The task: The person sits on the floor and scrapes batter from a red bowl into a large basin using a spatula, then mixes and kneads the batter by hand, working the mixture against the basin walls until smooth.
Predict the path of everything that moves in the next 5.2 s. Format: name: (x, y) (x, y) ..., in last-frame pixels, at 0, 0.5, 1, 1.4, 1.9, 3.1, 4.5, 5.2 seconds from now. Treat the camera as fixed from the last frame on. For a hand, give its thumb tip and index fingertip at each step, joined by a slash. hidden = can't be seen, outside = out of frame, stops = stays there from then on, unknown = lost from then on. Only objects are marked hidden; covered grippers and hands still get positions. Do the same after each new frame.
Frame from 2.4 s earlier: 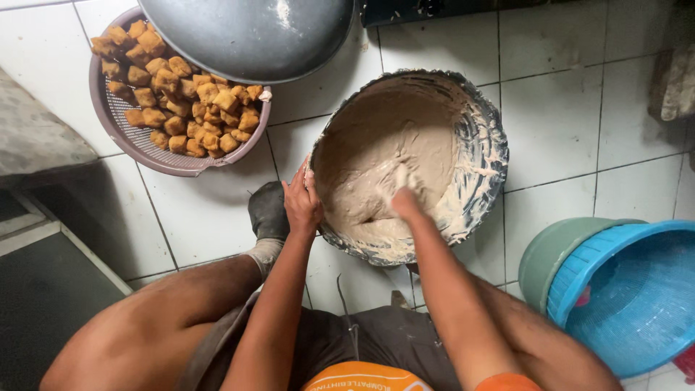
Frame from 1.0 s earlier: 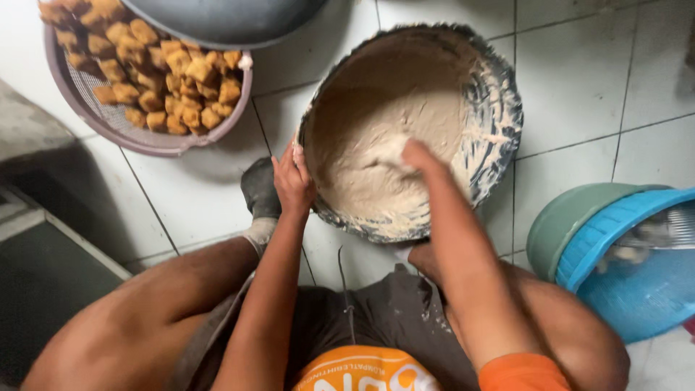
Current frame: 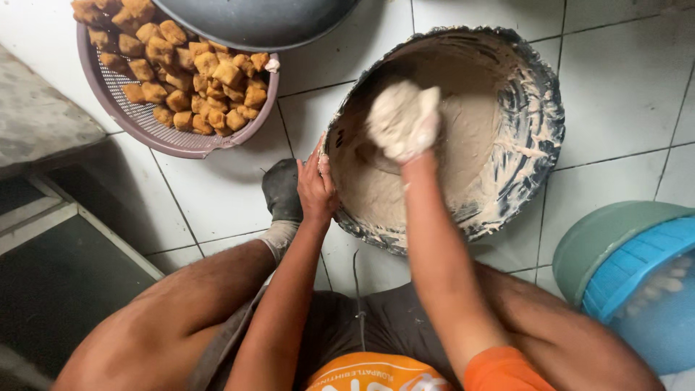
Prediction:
right hand: (429, 89)/(398, 79) (371, 157)/(372, 158) (410, 90)/(436, 79) (392, 155)/(393, 155) (378, 168)/(378, 168) (431, 162)/(431, 158) (357, 190)/(359, 178) (368, 162)/(365, 157)

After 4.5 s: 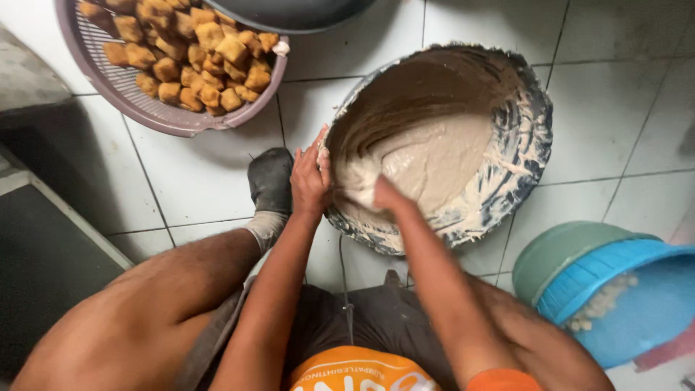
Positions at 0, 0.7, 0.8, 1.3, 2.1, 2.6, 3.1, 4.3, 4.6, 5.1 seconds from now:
right hand: (343, 187)/(346, 174) (357, 160)/(353, 154) (373, 196)/(372, 192) (433, 87)/(446, 85) (411, 174)/(414, 170) (374, 194)/(377, 189) (411, 208)/(414, 204) (401, 173)/(407, 163) (433, 112)/(460, 92) (414, 166)/(418, 166)

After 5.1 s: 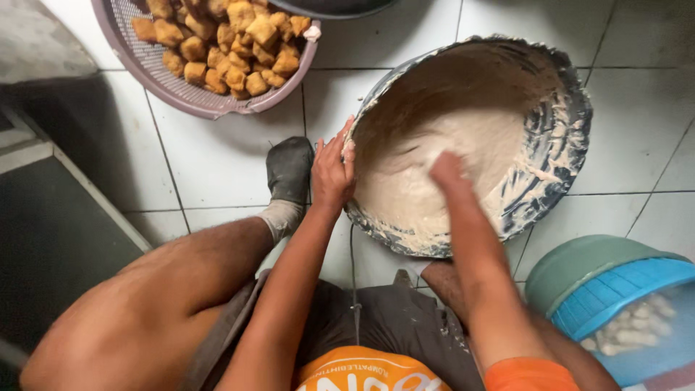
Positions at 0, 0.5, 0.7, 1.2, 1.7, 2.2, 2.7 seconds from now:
right hand: (434, 165)/(438, 166) (480, 175)/(492, 179) (427, 193)/(436, 195) (442, 104)/(451, 106) (515, 109)/(517, 104) (366, 178)/(372, 172) (455, 210)/(462, 203)

